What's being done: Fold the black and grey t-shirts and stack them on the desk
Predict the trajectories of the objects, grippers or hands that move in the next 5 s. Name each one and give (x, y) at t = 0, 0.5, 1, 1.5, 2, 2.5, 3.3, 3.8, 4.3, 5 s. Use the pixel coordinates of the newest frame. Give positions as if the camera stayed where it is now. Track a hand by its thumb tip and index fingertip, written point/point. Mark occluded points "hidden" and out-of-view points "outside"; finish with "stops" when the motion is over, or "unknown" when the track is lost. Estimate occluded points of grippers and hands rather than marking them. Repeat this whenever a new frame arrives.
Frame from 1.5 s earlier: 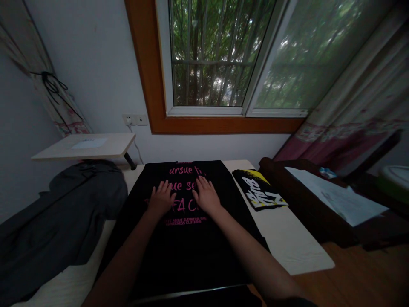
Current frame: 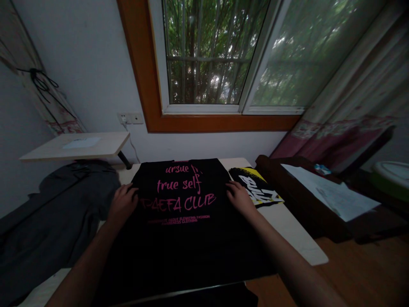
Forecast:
black t-shirt with pink lettering: (180, 212) (179, 213) (179, 212) (180, 208) stops
left hand: (136, 195)/(138, 189) (139, 174)/(139, 170) (140, 170)/(144, 171) (140, 169)/(141, 167) (140, 172)/(141, 171) (140, 165)/(142, 165) (134, 196)/(131, 183) (110, 245)/(117, 213) unknown
right hand: (229, 191)/(226, 185) (222, 169)/(221, 167) (223, 169)/(220, 169) (221, 165)/(219, 166) (221, 169)/(219, 167) (220, 165)/(218, 166) (228, 190)/(225, 181) (255, 237)/(240, 222) (243, 211)/(238, 207) (205, 258)/(192, 228)

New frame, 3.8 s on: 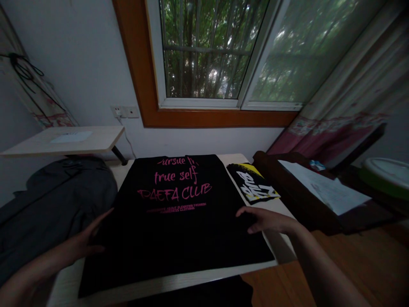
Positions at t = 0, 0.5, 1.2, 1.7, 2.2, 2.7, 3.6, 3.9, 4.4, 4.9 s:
right hand: (252, 232)/(238, 217) (241, 207)/(236, 203) (203, 254)/(190, 224) (202, 227)/(195, 215) (204, 198)/(201, 200) (204, 198)/(200, 200) (179, 188)/(180, 175) (188, 183)/(190, 173) (208, 180)/(209, 174) (182, 185)/(182, 176)

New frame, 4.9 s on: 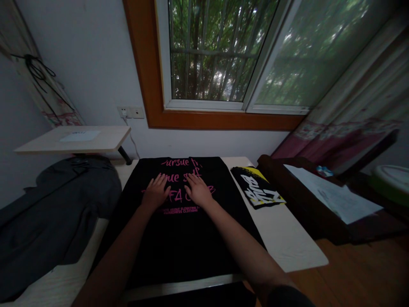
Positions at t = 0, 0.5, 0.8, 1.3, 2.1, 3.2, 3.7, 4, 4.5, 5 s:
left hand: (169, 188)/(168, 177) (160, 189)/(161, 182) stops
right hand: (186, 187)/(186, 177) (198, 186)/(197, 178) (198, 186)/(197, 178) (197, 183)/(196, 176) (191, 172)/(190, 167) (194, 173)/(189, 163) stops

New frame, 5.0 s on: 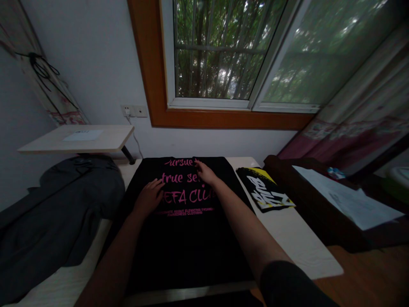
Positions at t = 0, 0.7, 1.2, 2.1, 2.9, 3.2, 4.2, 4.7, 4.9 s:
black t-shirt with pink lettering: (185, 205) (185, 205) (185, 205) (185, 205) (186, 216) (186, 217) (187, 222) stops
left hand: (162, 191)/(165, 184) (163, 191)/(165, 184) (163, 191)/(165, 184) (131, 202)/(134, 193) (117, 237)/(123, 234) (124, 221)/(127, 211) (113, 242)/(122, 233) unknown
right hand: (200, 173)/(194, 162) (201, 176)/(194, 167) (203, 180)/(196, 178) (242, 199)/(242, 187) (255, 217)/(248, 209) (248, 200)/(247, 190) (259, 217)/(252, 203) (244, 206)/(241, 200) (225, 205)/(222, 201)

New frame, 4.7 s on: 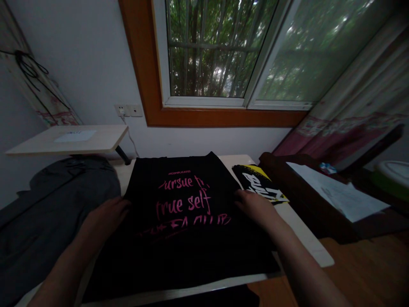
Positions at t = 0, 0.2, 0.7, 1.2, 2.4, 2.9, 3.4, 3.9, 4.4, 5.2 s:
right hand: (239, 202)/(236, 197) (221, 202)/(218, 199) (217, 198)/(213, 191) (220, 198)/(216, 193) (226, 189)/(224, 186) (234, 194)/(232, 186) (239, 198)/(241, 189) (243, 196)/(240, 190) (249, 202)/(244, 200) (242, 194)/(246, 191)

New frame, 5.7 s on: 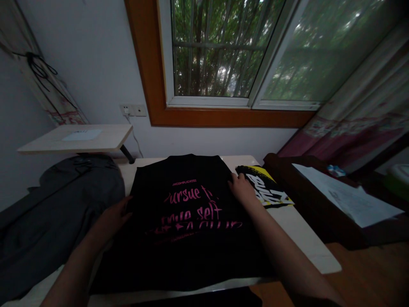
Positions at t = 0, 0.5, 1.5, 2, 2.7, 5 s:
black t-shirt with pink lettering: (190, 226) (189, 225) (193, 221) (201, 221) (204, 221) (192, 221)
left hand: (130, 212)/(132, 198) (125, 224)/(134, 210) (133, 230)/(136, 215) (165, 242)/(172, 223) (146, 197)/(148, 190) unknown
right hand: (230, 182)/(233, 176) (229, 174)/(228, 171) (247, 205)/(242, 195) (248, 171)/(245, 165) (224, 228)/(223, 222) (246, 218)/(242, 210)

